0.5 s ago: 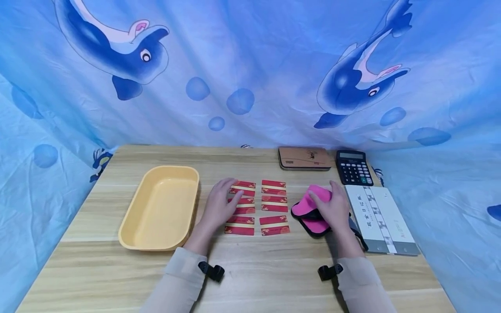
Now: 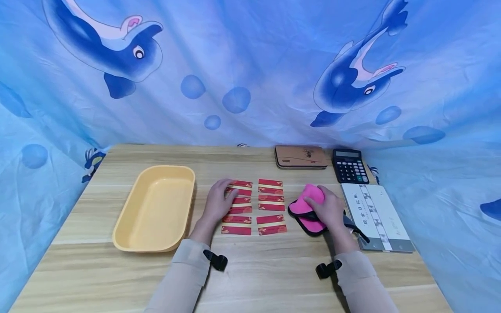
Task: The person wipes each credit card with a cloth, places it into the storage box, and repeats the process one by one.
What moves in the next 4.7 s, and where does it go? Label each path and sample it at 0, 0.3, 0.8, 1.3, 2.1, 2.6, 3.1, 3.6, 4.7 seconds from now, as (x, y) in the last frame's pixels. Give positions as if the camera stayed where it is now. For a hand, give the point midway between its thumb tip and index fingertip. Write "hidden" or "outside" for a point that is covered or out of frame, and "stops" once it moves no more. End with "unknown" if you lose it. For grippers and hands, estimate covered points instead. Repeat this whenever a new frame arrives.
pink and grey cleaning cloth: (311, 210) (310, 209) (311, 209) (311, 209) (314, 209) (305, 203) (286, 200) (272, 195) (274, 192)
red credit card with gold stripe: (240, 188) (240, 187) (240, 188) (240, 188) (235, 184) (247, 177) (263, 182) stops
left hand: (232, 186) (231, 186) (231, 186) (232, 191) (229, 183) (237, 178) (251, 182) stops
right hand: (310, 192) (308, 192) (309, 192) (309, 192) (311, 190) (303, 185) (282, 182) (264, 181) (265, 177)

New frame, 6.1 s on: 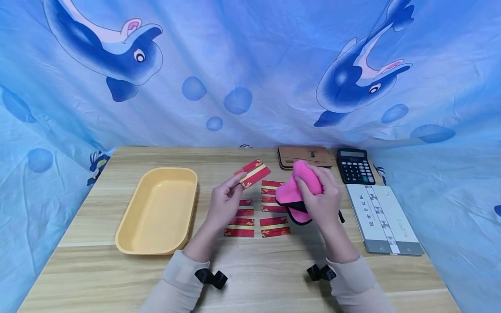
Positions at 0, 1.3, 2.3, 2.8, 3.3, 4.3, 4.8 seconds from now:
pink and grey cleaning cloth: (301, 191) (284, 199) (272, 198) (281, 199) (301, 197) (312, 199) (311, 199)
red credit card with gold stripe: (253, 174) (268, 186) (271, 181) (265, 189) (240, 184) (174, 170) (176, 184)
left hand: (239, 180) (256, 190) (257, 191) (251, 192) (223, 188) (153, 174) (155, 184)
right hand: (298, 171) (277, 184) (264, 189) (273, 183) (295, 179) (308, 179) (308, 179)

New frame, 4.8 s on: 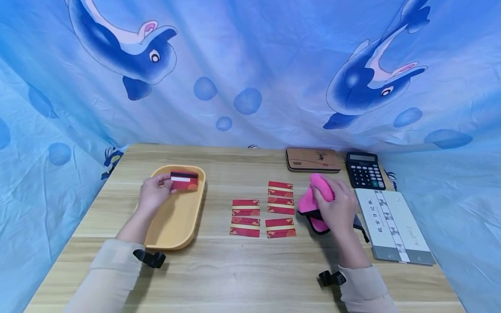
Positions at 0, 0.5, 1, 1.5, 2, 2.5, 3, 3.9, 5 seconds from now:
pink and grey cleaning cloth: (318, 201) (317, 201) (319, 202) (322, 203) (321, 207) (323, 209) (325, 210) (323, 212) (304, 204)
red credit card with gold stripe: (280, 189) (280, 189) (280, 189) (280, 189) (280, 189) (280, 189) (281, 190) (278, 187) (275, 180)
left hand: (164, 180) (164, 182) (185, 168) (228, 173) (250, 182) (269, 188) (272, 188) (266, 182) (257, 178)
right hand: (315, 181) (314, 182) (317, 183) (321, 184) (319, 188) (321, 191) (323, 192) (321, 194) (298, 186)

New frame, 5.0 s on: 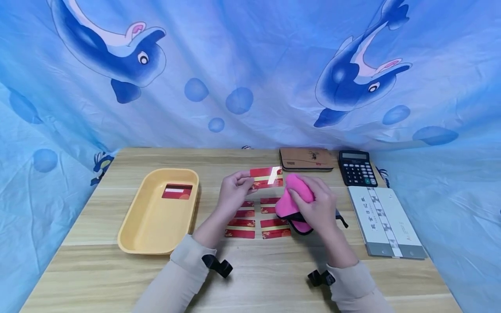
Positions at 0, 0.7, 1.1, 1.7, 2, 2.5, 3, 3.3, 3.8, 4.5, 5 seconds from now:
pink and grey cleaning cloth: (297, 201) (281, 197) (265, 202) (279, 198) (265, 201) (277, 199) (300, 194) (303, 195) (301, 195) (284, 197) (268, 198)
left hand: (249, 177) (249, 186) (254, 190) (252, 189) (254, 188) (252, 188) (244, 180) (246, 184) (244, 182) (253, 185) (257, 188)
right hand: (290, 183) (273, 182) (256, 188) (270, 182) (255, 189) (272, 181) (296, 175) (302, 175) (301, 176) (278, 180) (259, 184)

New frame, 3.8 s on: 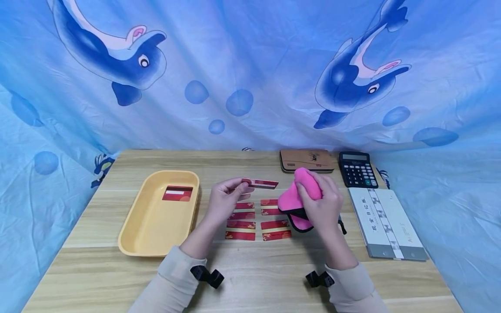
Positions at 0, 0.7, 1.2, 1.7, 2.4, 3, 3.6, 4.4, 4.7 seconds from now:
pink and grey cleaning cloth: (301, 197) (284, 199) (268, 199) (283, 196) (275, 199) (297, 197) (305, 199) stops
red credit card with gold stripe: (261, 183) (267, 183) (275, 180) (267, 182) (263, 185) (249, 180) (209, 173) (174, 175) (175, 180)
left hand: (244, 183) (253, 187) (258, 189) (253, 186) (250, 189) (231, 183) (191, 177) (152, 178) (153, 183)
right hand: (301, 178) (278, 181) (259, 186) (276, 180) (271, 181) (293, 179) (301, 180) (306, 180) (305, 181)

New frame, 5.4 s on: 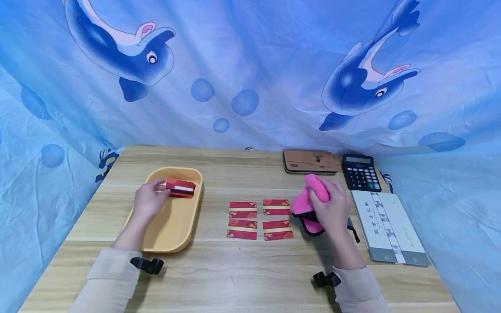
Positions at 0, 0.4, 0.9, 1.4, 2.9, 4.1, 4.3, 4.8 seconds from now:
red credit card with gold stripe: (243, 210) (243, 210) (243, 210) (243, 210) (242, 211) (241, 213) (239, 209) (244, 196)
left hand: (160, 186) (160, 184) (178, 174) (221, 189) (236, 211) (237, 212) (234, 206) (236, 196)

